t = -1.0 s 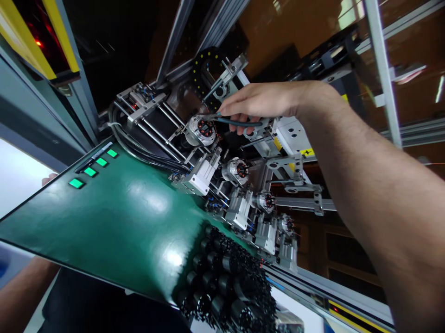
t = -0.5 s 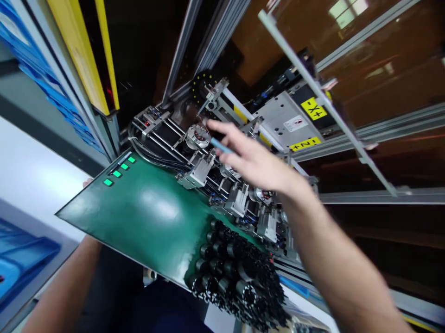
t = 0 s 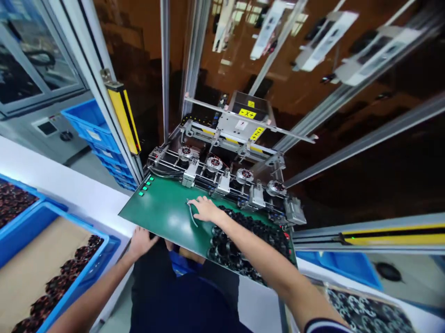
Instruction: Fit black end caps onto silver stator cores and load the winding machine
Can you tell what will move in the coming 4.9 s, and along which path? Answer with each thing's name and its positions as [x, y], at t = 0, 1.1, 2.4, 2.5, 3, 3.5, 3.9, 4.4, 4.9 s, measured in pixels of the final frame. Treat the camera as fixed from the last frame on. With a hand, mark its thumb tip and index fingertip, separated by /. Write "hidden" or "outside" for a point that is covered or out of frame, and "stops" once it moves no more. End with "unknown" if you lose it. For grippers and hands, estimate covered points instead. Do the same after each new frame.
copper-wound stator: [186, 151] [185, 150] [137, 212] [141, 214] hidden hidden hidden hidden hidden
copper-wound stator: [245, 175] [245, 175] [245, 175] [245, 175] [249, 171] [246, 169] [271, 156] [161, 188] [133, 204]
copper-wound stator: [277, 187] [277, 187] [277, 187] [277, 187] [282, 184] [276, 184] [279, 184] [290, 179] [174, 212]
right hand: [191, 215]/[192, 205] [211, 172]/[215, 169] [187, 223]/[175, 212] [216, 209]/[204, 198] [280, 193]/[282, 190] [270, 194]/[273, 194] [271, 196]/[274, 196] [281, 186]/[283, 190] [176, 221]/[176, 217]

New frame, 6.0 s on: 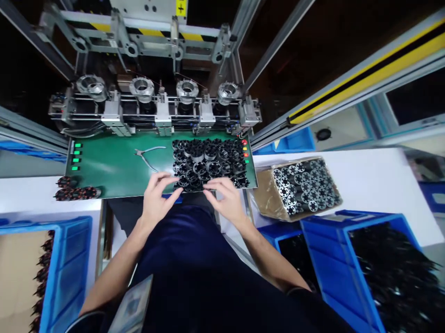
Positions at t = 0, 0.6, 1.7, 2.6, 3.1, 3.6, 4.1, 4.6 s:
silver stator with black caps: hidden [192, 166] [106, 111] [125, 170] [124, 164] [97, 96] [111, 111] [128, 173]
silver stator with black caps: hidden [219, 166] [167, 110] [170, 161] [172, 157] [169, 108] [167, 107] [152, 84]
left hand: [179, 187]/[177, 181] [196, 173]/[191, 170] [121, 108]/[106, 105] [114, 166]/[138, 153] [117, 161]/[138, 146] [116, 100]/[102, 89] [124, 119]/[113, 105] [134, 173]/[137, 166]
right hand: [203, 190]/[199, 189] [213, 172]/[214, 170] [153, 117]/[165, 107] [171, 163]/[158, 145] [166, 151]/[163, 144] [159, 117]/[165, 100] [155, 115]/[165, 103] [140, 83]/[149, 78]

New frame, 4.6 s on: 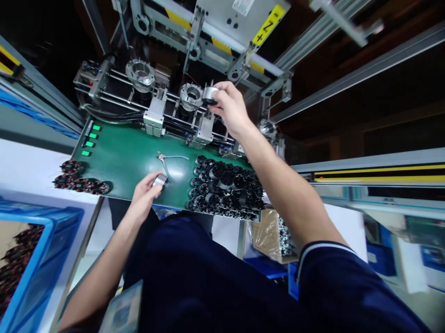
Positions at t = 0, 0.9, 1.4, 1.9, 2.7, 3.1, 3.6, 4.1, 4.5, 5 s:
blue-handled cutting pliers: [165, 162] [165, 162] [159, 165] [153, 168] [131, 157] [129, 155] stops
silver stator with black caps: [160, 182] [126, 195] [144, 157] [149, 63] [146, 78] [141, 65] stops
silver stator with black caps: [211, 95] [191, 96] [195, 89] stops
silver stator with black caps: hidden hidden hidden hidden hidden hidden [214, 175] [225, 153] [208, 124] [233, 143]
silver stator with black caps: hidden hidden hidden hidden hidden hidden [243, 182] [262, 165] [253, 140] [274, 169]
left hand: [167, 185]/[163, 173] [118, 199]/[125, 188] [157, 170]/[157, 161] [147, 167]/[155, 160] [131, 161]/[132, 148] [131, 157]/[129, 146] [217, 176]/[214, 168] [233, 163]/[224, 140] [216, 133]/[209, 117] [246, 152]/[225, 130]
right hand: [205, 92]/[209, 87] [180, 113]/[183, 93] [134, 169]/[124, 146] [136, 79]/[141, 58] [142, 100]/[140, 71] [146, 110]/[140, 77] [236, 187]/[236, 171] [254, 171]/[259, 156] [243, 141]/[251, 131] [280, 172]/[268, 154]

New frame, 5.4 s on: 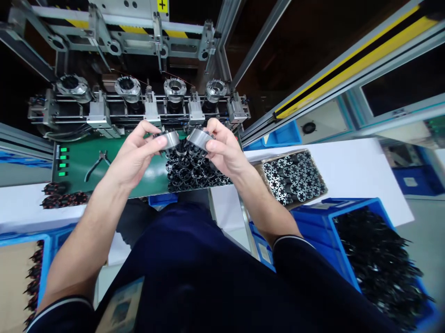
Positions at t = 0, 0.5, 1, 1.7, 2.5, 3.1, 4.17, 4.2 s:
silver stator with black caps: [169, 141] [166, 152] [165, 131] [153, 106] [143, 184] [136, 188] [155, 105] [160, 93]
silver stator with black caps: [200, 140] [192, 144] [194, 129] [201, 100] [224, 69] [218, 83] hidden hidden
left hand: [168, 138]/[157, 136] [170, 150]/[176, 143] [172, 132]/[175, 127] [166, 112]/[153, 100] [145, 179]/[143, 179] [133, 187]/[137, 183] [119, 162]/[138, 152] [118, 164]/[136, 156]
right hand: [202, 143]/[203, 132] [193, 151]/[188, 130] [197, 126]/[189, 124] [192, 110]/[198, 96] [212, 79]/[219, 61] [212, 95]/[211, 80] [156, 116]/[145, 95] [159, 106]/[151, 84]

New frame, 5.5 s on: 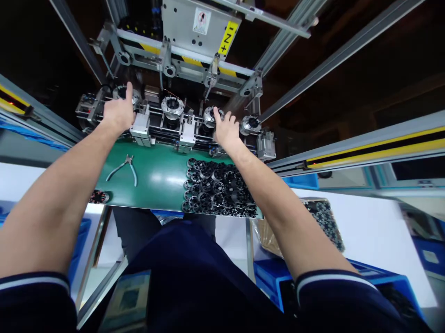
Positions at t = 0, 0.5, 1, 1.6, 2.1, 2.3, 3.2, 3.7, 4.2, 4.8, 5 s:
silver stator core: hidden hidden hidden hidden hidden hidden hidden hidden hidden [350, 220] [336, 254]
left hand: [136, 104]/[117, 98] [136, 111]/[116, 83] [175, 128]/[166, 95] [164, 167]/[150, 146] [163, 187]/[160, 186] [161, 188]/[160, 186] [166, 195]/[165, 187] [240, 217]/[238, 208] [312, 221]/[323, 208] [343, 233]/[342, 218] [355, 259]/[328, 250]
right hand: [207, 130]/[215, 108] [207, 131]/[213, 105] [247, 139]/[250, 114] [270, 176]/[265, 168] [250, 191]/[254, 185] [249, 190]/[254, 184] [403, 298]/[423, 293] [395, 322]/[424, 325] [398, 327]/[417, 324] outside outside

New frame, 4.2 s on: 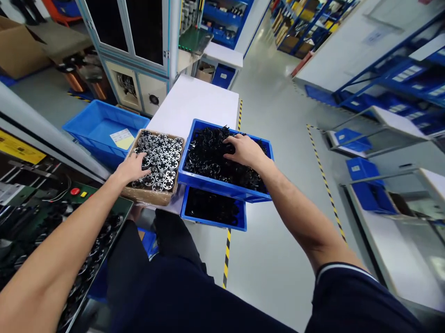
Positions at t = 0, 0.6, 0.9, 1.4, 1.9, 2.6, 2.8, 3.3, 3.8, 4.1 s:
silver stator core: hidden [140, 155] [137, 204] [88, 308] [110, 280] [123, 290] [120, 292] [116, 290] [115, 267] [101, 276]
silver stator core: hidden hidden [133, 219] [130, 251] [125, 297] [128, 317] [124, 319] [125, 309] [123, 290] [114, 296]
black plastic end cap: hidden [234, 143] [237, 147] [127, 287] [134, 276] [132, 289] [127, 292] [124, 286] [119, 263] [109, 270]
black plastic end cap: hidden hidden hidden hidden [154, 283] [153, 290] [149, 293] [141, 287] [138, 276] [132, 282]
left hand: [150, 171]/[145, 155] [148, 166]/[141, 156] [134, 198]/[140, 202] [126, 308]/[109, 283] [131, 273]/[129, 261] [114, 286]/[140, 256] [112, 290]/[136, 259] [121, 283]/[134, 264] [101, 259]/[121, 254] [100, 268]/[115, 258]
right hand: [223, 155]/[222, 143] [229, 149]/[227, 139] [223, 137]/[229, 134] [123, 295]/[115, 294] [130, 302]/[135, 285] [124, 315]/[123, 283] [124, 314]/[120, 284] [117, 330]/[122, 286] [129, 295]/[123, 290] [130, 301]/[126, 269]

